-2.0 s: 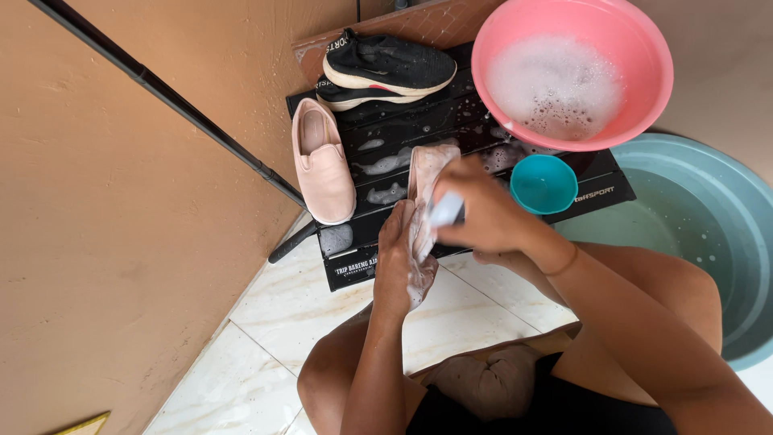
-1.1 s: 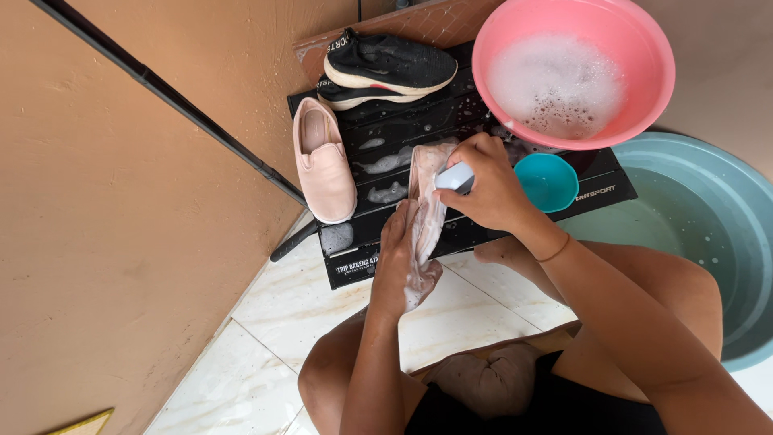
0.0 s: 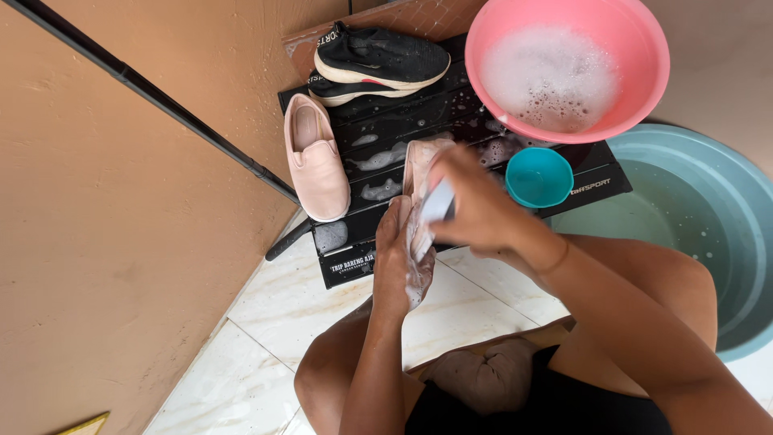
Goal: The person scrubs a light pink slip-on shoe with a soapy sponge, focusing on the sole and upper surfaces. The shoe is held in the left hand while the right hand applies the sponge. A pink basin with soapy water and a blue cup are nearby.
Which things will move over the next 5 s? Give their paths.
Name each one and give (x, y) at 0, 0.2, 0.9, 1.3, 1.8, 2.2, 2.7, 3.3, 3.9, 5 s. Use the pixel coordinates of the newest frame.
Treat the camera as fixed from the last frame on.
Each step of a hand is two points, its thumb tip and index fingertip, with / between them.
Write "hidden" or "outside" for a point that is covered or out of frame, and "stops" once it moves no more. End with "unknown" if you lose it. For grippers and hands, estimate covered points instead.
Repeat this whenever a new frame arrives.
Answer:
pale blue scrub brush: (437, 204) (448, 175) (434, 221) (453, 165) (450, 174) (446, 179) (461, 170) (441, 196) (443, 195) (447, 180)
right hand: (434, 225)/(435, 188) (435, 200)/(448, 158) (423, 251)/(423, 198) (434, 182)/(452, 137) (436, 194)/(437, 162) (420, 196)/(442, 166) (442, 188)/(451, 155) (429, 213)/(427, 183) (427, 212)/(428, 181) (430, 199)/(440, 169)

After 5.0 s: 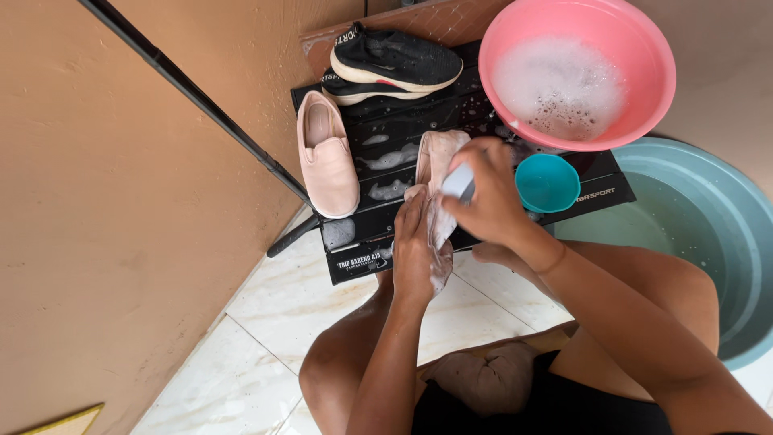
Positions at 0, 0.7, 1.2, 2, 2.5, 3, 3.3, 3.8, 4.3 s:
pale blue scrub brush: (459, 181) (449, 243) (452, 227) (455, 224) (459, 191) (463, 180) (468, 180) (463, 188) (451, 229)
right hand: (442, 199)/(453, 170) (441, 272)/(431, 241) (437, 256)/(437, 217) (440, 253)/(440, 217) (443, 205)/(450, 178) (445, 195)/(458, 172) (449, 194)/(466, 170) (447, 203)/(454, 178) (436, 256)/(440, 224)

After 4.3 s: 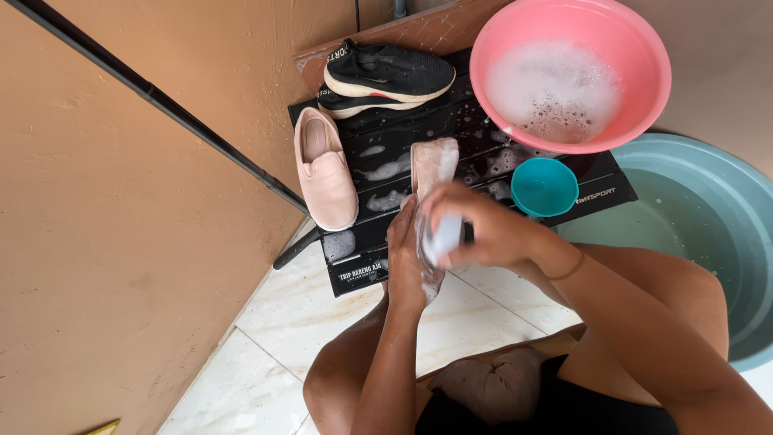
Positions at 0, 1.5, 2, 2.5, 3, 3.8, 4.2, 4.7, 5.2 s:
soapy light pink slip-on shoe: (426, 205) (431, 214) (431, 214) (429, 208) (428, 207) (428, 205) (432, 211) (431, 213) (420, 225)
pale blue scrub brush: (444, 237) (451, 194) (454, 194) (449, 229) (449, 241) (452, 241) (459, 176) (489, 161) (517, 205)
left hand: (441, 247)/(422, 204) (439, 252)/(423, 204) (440, 251)/(425, 204) (445, 250)/(426, 206) (442, 254)/(425, 204) (445, 256)/(427, 205) (436, 249)/(423, 204) (434, 249)/(419, 207) (427, 268)/(409, 230)
right hand: (431, 265)/(433, 232) (439, 213)/(442, 185) (444, 214)/(439, 184) (442, 259)/(437, 227) (443, 273)/(438, 239) (446, 271)/(443, 241) (447, 194)/(456, 169) (475, 177)/(488, 156) (503, 230)/(508, 199)

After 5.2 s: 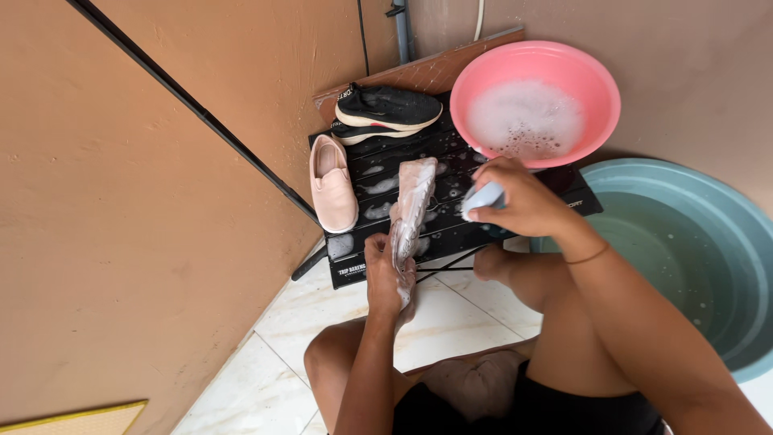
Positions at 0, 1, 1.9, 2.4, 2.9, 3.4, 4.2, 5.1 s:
soapy light pink slip-on shoe: (411, 221) (421, 220) (432, 269) (428, 266) stops
pale blue scrub brush: (483, 199) (473, 161) (456, 193) (444, 193) (444, 184) (432, 186) (429, 193) (419, 227)
left hand: (414, 259)/(401, 224) (414, 226)/(426, 207) (435, 249)/(418, 228) (440, 230)/(419, 210) (453, 223)/(426, 230) (440, 230)/(417, 215) (430, 252)/(412, 210) (423, 252)/(414, 207)
right hand: (471, 220)/(476, 195) (456, 171)/(475, 153) (445, 208)/(451, 175) (433, 207)/(440, 183) (433, 194)/(440, 175) (421, 194)/(428, 179) (420, 204)/(422, 184) (416, 244)/(407, 228)

